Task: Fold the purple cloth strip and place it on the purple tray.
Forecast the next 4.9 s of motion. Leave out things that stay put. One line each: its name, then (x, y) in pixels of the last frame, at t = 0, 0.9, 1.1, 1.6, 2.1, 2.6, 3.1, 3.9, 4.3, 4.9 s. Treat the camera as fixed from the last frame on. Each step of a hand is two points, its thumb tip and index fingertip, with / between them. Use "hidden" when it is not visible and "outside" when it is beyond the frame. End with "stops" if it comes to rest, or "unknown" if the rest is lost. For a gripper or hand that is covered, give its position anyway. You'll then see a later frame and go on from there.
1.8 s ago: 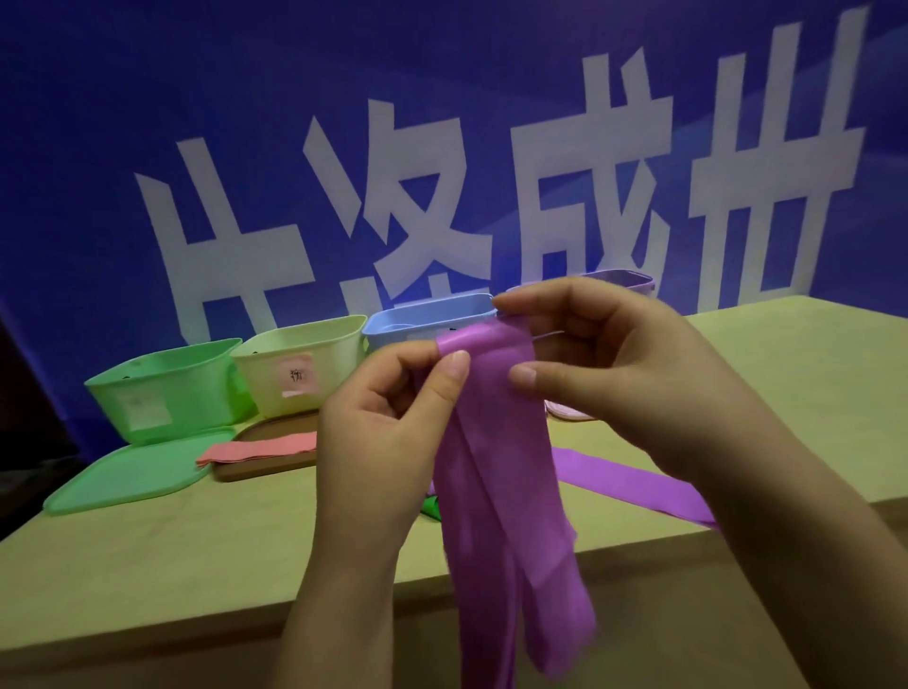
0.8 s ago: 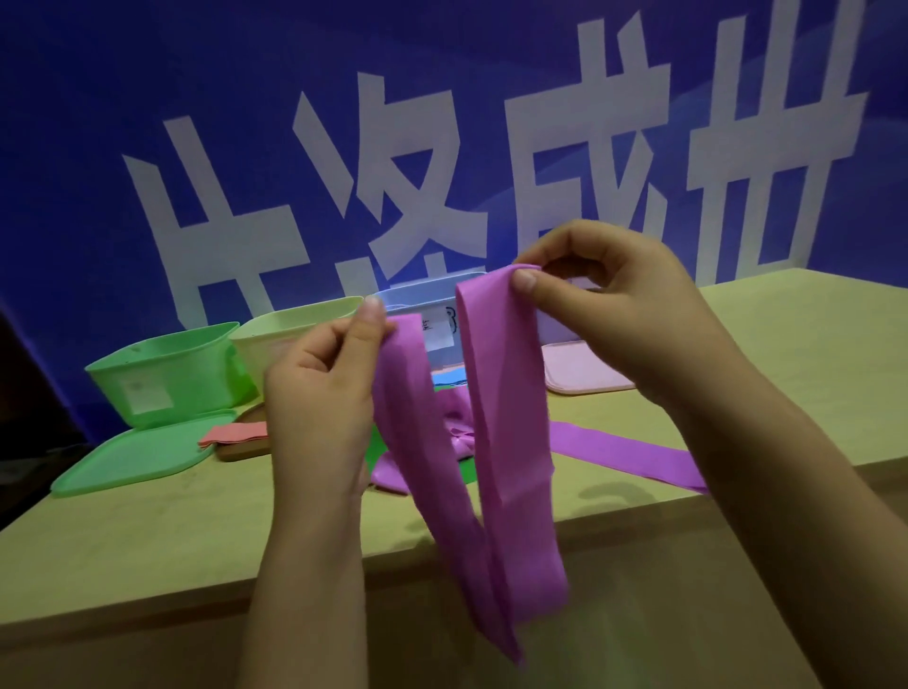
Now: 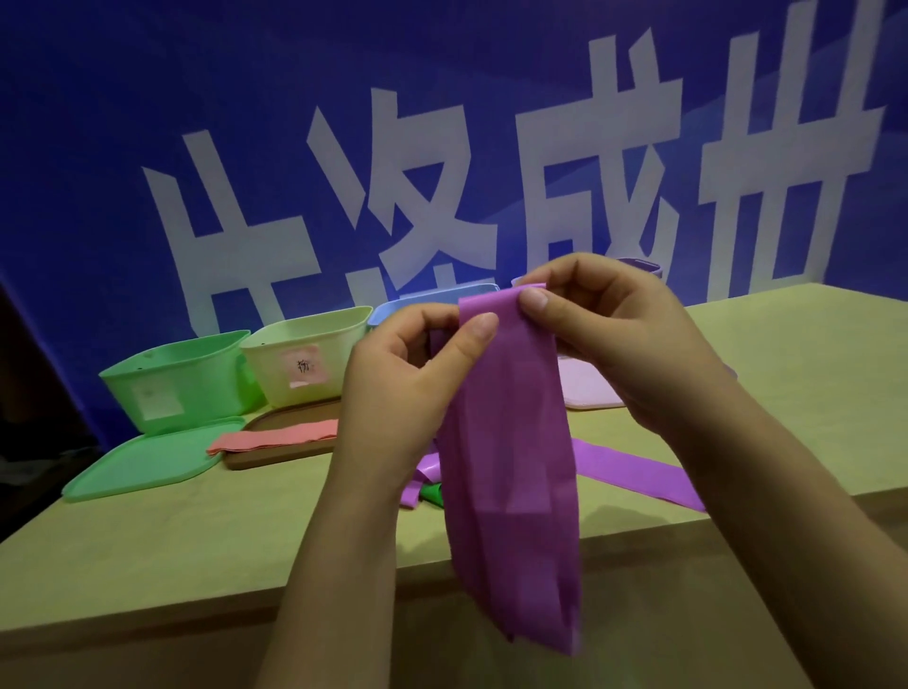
purple cloth strip: (461, 497) (464, 540) (462, 527) (462, 539) (474, 528) (482, 501) (514, 516) (503, 515) (518, 520) (510, 520)
purple cloth strip: (522, 462) (519, 484) (521, 491) (517, 489) (537, 506) (537, 508) hidden hidden hidden hidden
left hand: (495, 318)/(488, 309) (480, 337)/(492, 338) (483, 344)/(494, 344) (488, 359)/(493, 351) (487, 366)/(497, 348) (451, 364)/(482, 341) (484, 375)/(505, 360) (476, 382)/(490, 355) (480, 377)/(505, 356) (477, 390)/(509, 365)
right hand: (523, 291)/(511, 287) (523, 353)/(521, 334) (517, 348)/(517, 343) (526, 350)/(534, 317) (516, 350)/(522, 341) (519, 356)/(516, 353) (516, 355)/(509, 350) (500, 371)/(497, 362) (507, 372)/(506, 364) (523, 395)/(519, 378)

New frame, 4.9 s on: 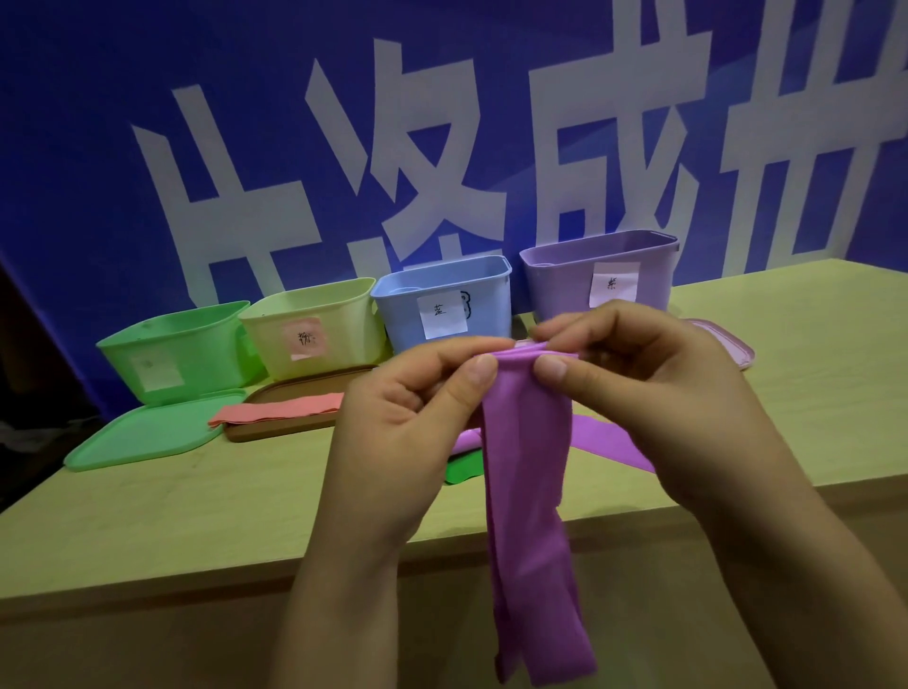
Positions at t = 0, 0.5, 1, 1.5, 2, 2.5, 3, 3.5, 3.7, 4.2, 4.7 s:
purple cloth strip: (528, 504) (551, 519) (562, 536) (492, 405) (467, 392) (465, 375) (455, 377) (435, 368) (439, 362) (442, 349) (430, 353)
left hand: (493, 363)/(529, 336) (537, 382)/(548, 332) (549, 378)/(570, 349) (452, 230)/(464, 222) (389, 193)/(391, 168) (376, 178)/(382, 128) (366, 186)/(372, 138) (361, 161)/(372, 118) (358, 150)/(368, 105) (360, 134)/(377, 89) (317, 137)/(329, 87)
right hand: (544, 369)/(539, 351) (544, 379)/(584, 341) (517, 422)/(503, 399) (511, 532)/(522, 543) (564, 537)/(556, 472) (590, 505)/(583, 469) (568, 521)/(554, 532) (500, 536)/(501, 500) (504, 544)/(513, 526) (498, 538)/(502, 531) (518, 550)/(535, 548)

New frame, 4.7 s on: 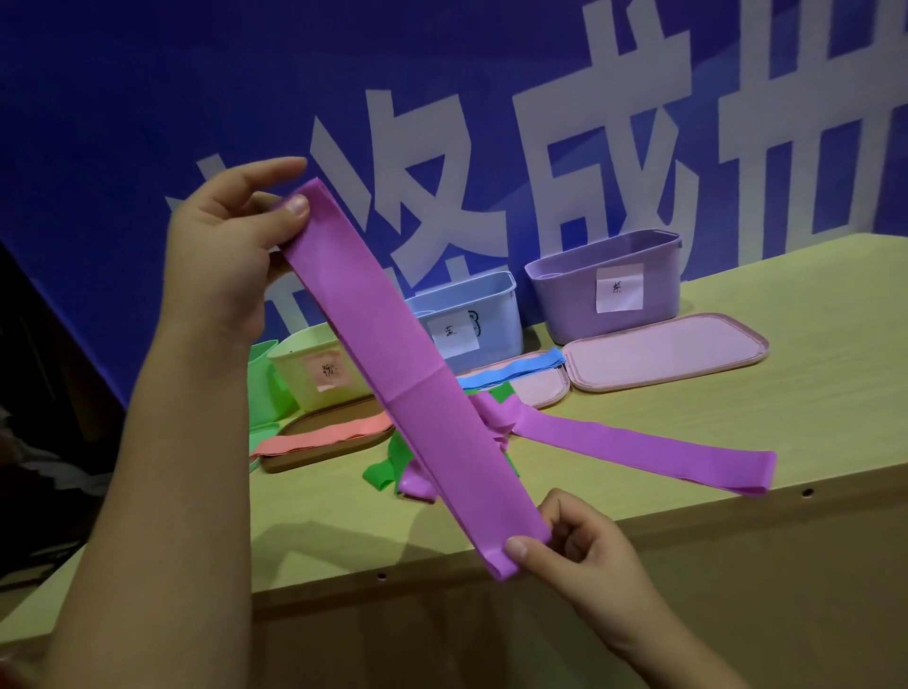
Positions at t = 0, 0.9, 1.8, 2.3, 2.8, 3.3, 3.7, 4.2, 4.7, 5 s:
purple cloth strip: (414, 381) (370, 490) (365, 543) (402, 540) (465, 569) (422, 519) (432, 496) (384, 456) (385, 467) (391, 471)
purple cloth strip: (490, 419) (490, 419) (468, 420) (471, 355) (469, 403) (513, 336) (468, 424) (455, 368) (451, 371) (398, 451)
left hand: (300, 203)/(305, 160) (281, 351)/(269, 328) (305, 400)/(341, 400) (386, 371)/(411, 375) (447, 392)/(459, 399) (372, 343)/(388, 336) (378, 276)/(403, 284) (301, 293)/(318, 279) (301, 289)/(306, 270) (354, 301)/(364, 291)
right hand: (512, 559)/(533, 556) (477, 613)/(493, 617) (463, 362)/(460, 370) (428, 274)/(430, 283) (419, 210)/(416, 228) (599, 339)/(599, 365) (514, 493)/(506, 464) (566, 445)/(579, 446) (597, 460)/(622, 465) (548, 510)/(547, 476)

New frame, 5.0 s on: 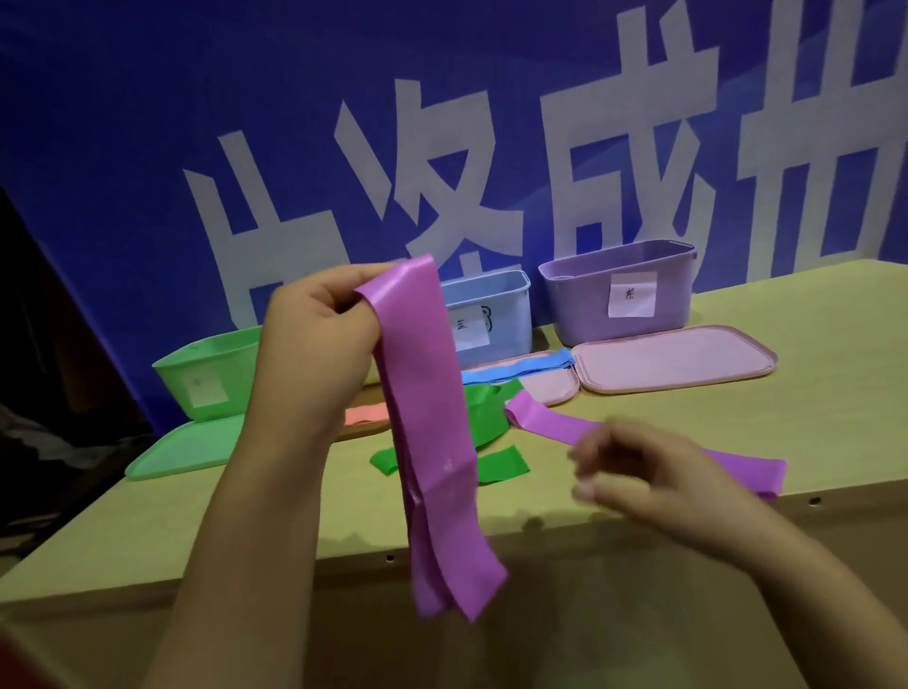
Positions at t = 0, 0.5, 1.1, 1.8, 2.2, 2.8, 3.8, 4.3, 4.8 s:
purple cloth strip: (428, 448) (526, 545) (482, 543) (494, 538) (545, 542) (544, 538) (546, 548) (517, 560) (519, 564)
purple cloth strip: (443, 426) (544, 531) (540, 515) (548, 510) hidden hidden hidden hidden hidden
left hand: (400, 280)/(417, 269) (491, 390)/(518, 364) (504, 432)/(514, 401) (495, 421)/(526, 415) (496, 425)/(495, 368) (493, 418)/(521, 404) (522, 434)/(521, 406) (502, 454)/(489, 419) (526, 457)/(541, 431)
right hand: (578, 496)/(572, 466) (488, 374)/(484, 362) (537, 371)/(526, 389) (542, 409)/(523, 403) (534, 436)/(510, 414) (533, 430)/(528, 415) (519, 426)/(526, 412) (546, 459)/(555, 432) (518, 466)/(572, 426)

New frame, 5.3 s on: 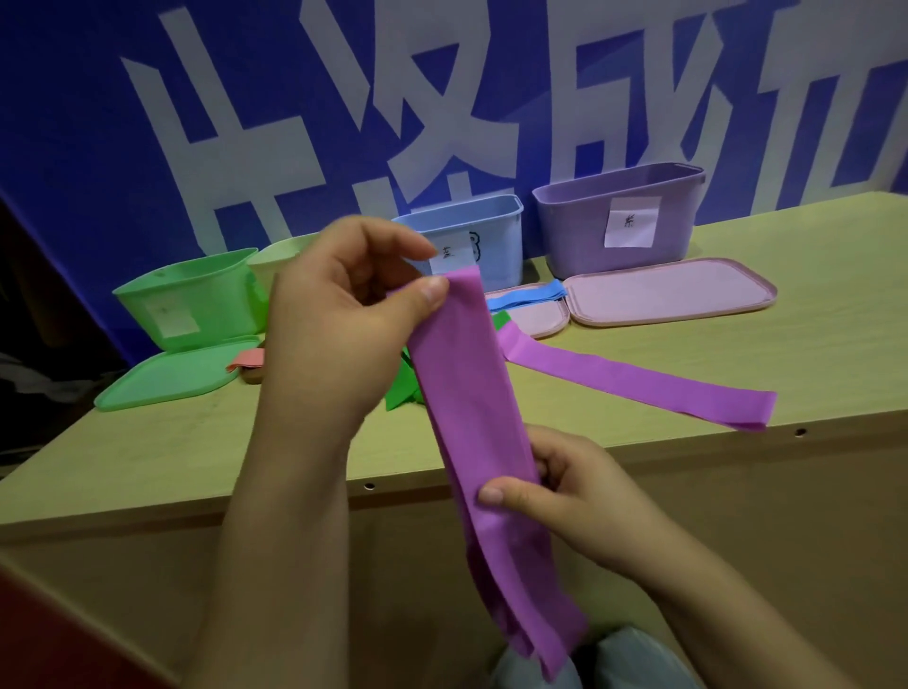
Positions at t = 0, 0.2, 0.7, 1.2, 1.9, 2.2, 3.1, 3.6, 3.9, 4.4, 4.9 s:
purple cloth strip: (485, 448) (454, 413) (431, 383) (418, 277) (430, 262) (406, 254) (410, 299) (392, 331) (413, 339) (406, 337) (430, 365)
left hand: (441, 277)/(440, 250) (378, 214)/(373, 184) (350, 153)/(355, 132) (320, 3)/outside outside outside (300, 37)/(304, 11) (253, 103)/(248, 77) (291, 123)/(292, 104) (301, 78)/(291, 48) (373, 152)/(358, 119)
right hand: (473, 495)/(480, 482) (482, 534)/(476, 512) (500, 568)/(484, 484) (522, 447)/(529, 446) (494, 447)/(467, 435) (478, 466)/(497, 472) (510, 519)/(485, 470) (525, 539)/(533, 503) (518, 511)/(524, 508) (482, 532)/(482, 523) (476, 547)/(486, 542)

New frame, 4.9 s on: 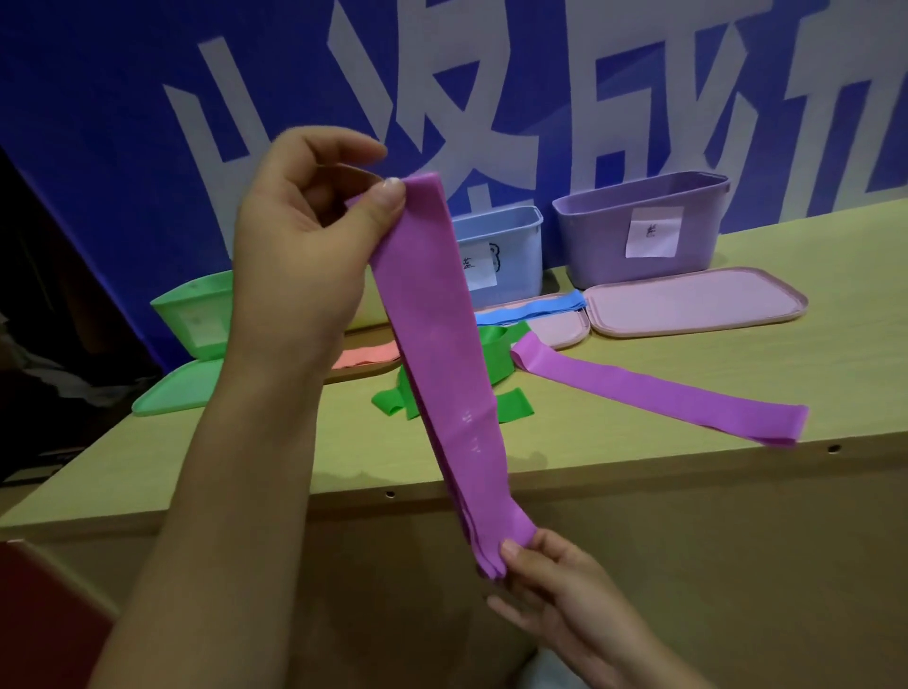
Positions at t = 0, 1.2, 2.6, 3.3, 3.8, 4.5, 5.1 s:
purple cloth strip: (451, 376) (467, 429) (592, 484) (553, 475) (541, 475) (533, 511) (585, 451)
purple cloth strip: (655, 393) (613, 383) hidden hidden hidden hidden hidden
left hand: (399, 175)/(385, 145) (435, 300)/(433, 283) (549, 311)/(563, 295) (557, 383)/(542, 315) (520, 362)/(531, 321) (543, 397)/(543, 368) (587, 405)/(595, 391)
right hand: (495, 558)/(506, 554) (520, 350)/(524, 332) (545, 340)/(564, 320) (544, 351)/(556, 335) (538, 368)/(552, 349) (537, 416)/(532, 382) (543, 294)/(536, 287)

